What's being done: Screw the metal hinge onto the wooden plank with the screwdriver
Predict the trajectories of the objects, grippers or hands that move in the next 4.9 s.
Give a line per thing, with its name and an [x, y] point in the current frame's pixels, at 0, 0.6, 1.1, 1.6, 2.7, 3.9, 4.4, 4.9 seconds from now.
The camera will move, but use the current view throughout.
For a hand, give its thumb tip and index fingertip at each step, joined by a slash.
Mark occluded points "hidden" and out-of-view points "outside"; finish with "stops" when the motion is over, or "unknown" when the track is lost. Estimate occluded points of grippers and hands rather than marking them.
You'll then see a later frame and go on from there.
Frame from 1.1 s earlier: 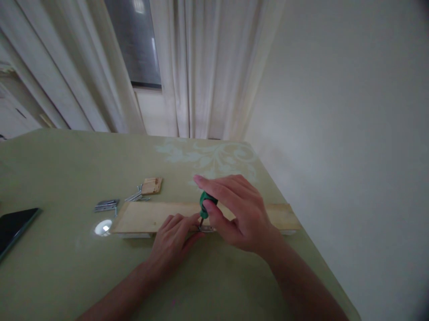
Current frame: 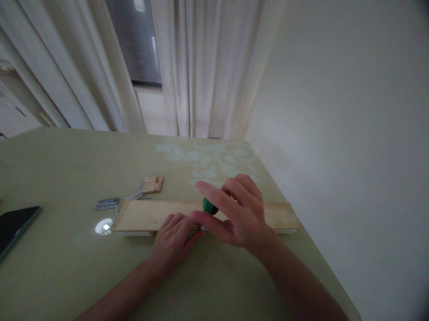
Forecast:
right hand: [203, 206]/[198, 184] [204, 203]/[196, 175] [207, 208]/[189, 184] [208, 206]/[194, 180] [208, 204]/[190, 180] [201, 219]/[192, 190] [205, 209]/[188, 188] [204, 207]/[192, 175]

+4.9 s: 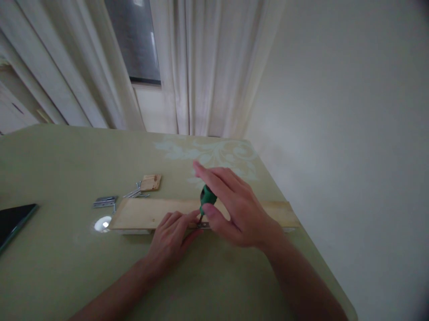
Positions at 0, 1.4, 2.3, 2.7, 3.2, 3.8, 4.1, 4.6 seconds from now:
left hand: [197, 227]/[198, 216] [194, 236]/[204, 229] stops
right hand: [202, 205]/[189, 173] [199, 206]/[185, 184] [200, 204]/[183, 180] [196, 209]/[189, 188] [201, 208]/[180, 191] [196, 206]/[188, 190] [210, 206]/[184, 189] [205, 211]/[183, 192]

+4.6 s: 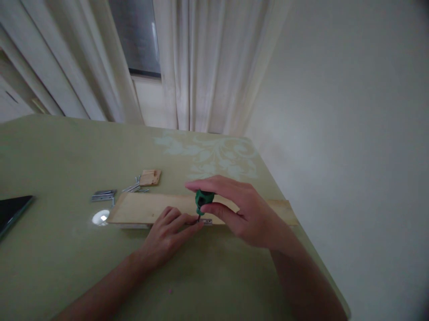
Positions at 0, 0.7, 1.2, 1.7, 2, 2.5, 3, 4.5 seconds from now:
green-handled screwdriver: [203, 200] [244, 169] [262, 168] [260, 168] [258, 170] [245, 172] [241, 172] [240, 185]
left hand: [192, 230]/[203, 224] [205, 231]/[206, 201] [207, 226]/[207, 197] [207, 225]/[208, 197] [207, 230]/[209, 195] [138, 174]/[132, 178] [138, 177]/[137, 178] [213, 224]/[214, 220]
right hand: [207, 208]/[185, 188] [241, 172]/[244, 146] [258, 169]/[263, 142] [259, 169]/[264, 141] [256, 170]/[262, 142] [240, 176]/[247, 148] [236, 178]/[241, 151] [234, 189]/[238, 165]

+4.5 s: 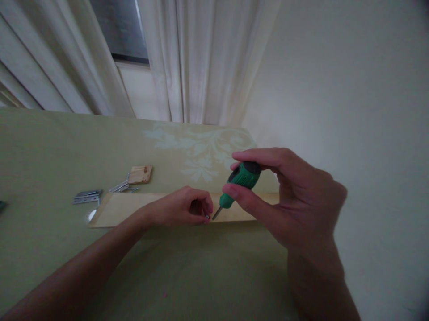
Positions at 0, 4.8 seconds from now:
green-handled screwdriver: [238, 184] [222, 203]
small metal screw: [207, 217] [198, 221]
right hand: [230, 188]/[235, 160] [214, 203]/[200, 177]

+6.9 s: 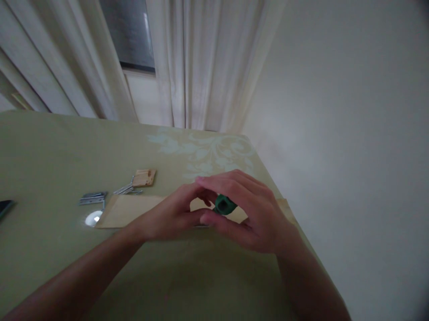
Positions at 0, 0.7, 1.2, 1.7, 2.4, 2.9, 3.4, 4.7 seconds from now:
green-handled screwdriver: [224, 205] [230, 207] [231, 206] [233, 207] [219, 204] [226, 204] stops
left hand: [220, 219]/[224, 201] [221, 228]/[227, 202] [216, 217]/[230, 197] [220, 226]/[230, 184] [219, 216]/[224, 204] [218, 238]/[229, 203] [215, 215]/[232, 201] unknown
right hand: [208, 213]/[197, 186] [215, 205]/[196, 189] [212, 205]/[201, 191] [211, 204]/[202, 193] [213, 211]/[193, 195] [211, 209]/[196, 196] [209, 210]/[194, 196] [205, 209]/[196, 193]

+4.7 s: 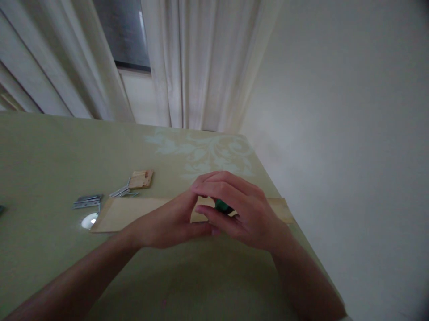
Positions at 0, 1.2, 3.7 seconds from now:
green-handled screwdriver: [223, 206] [215, 201] [209, 205]

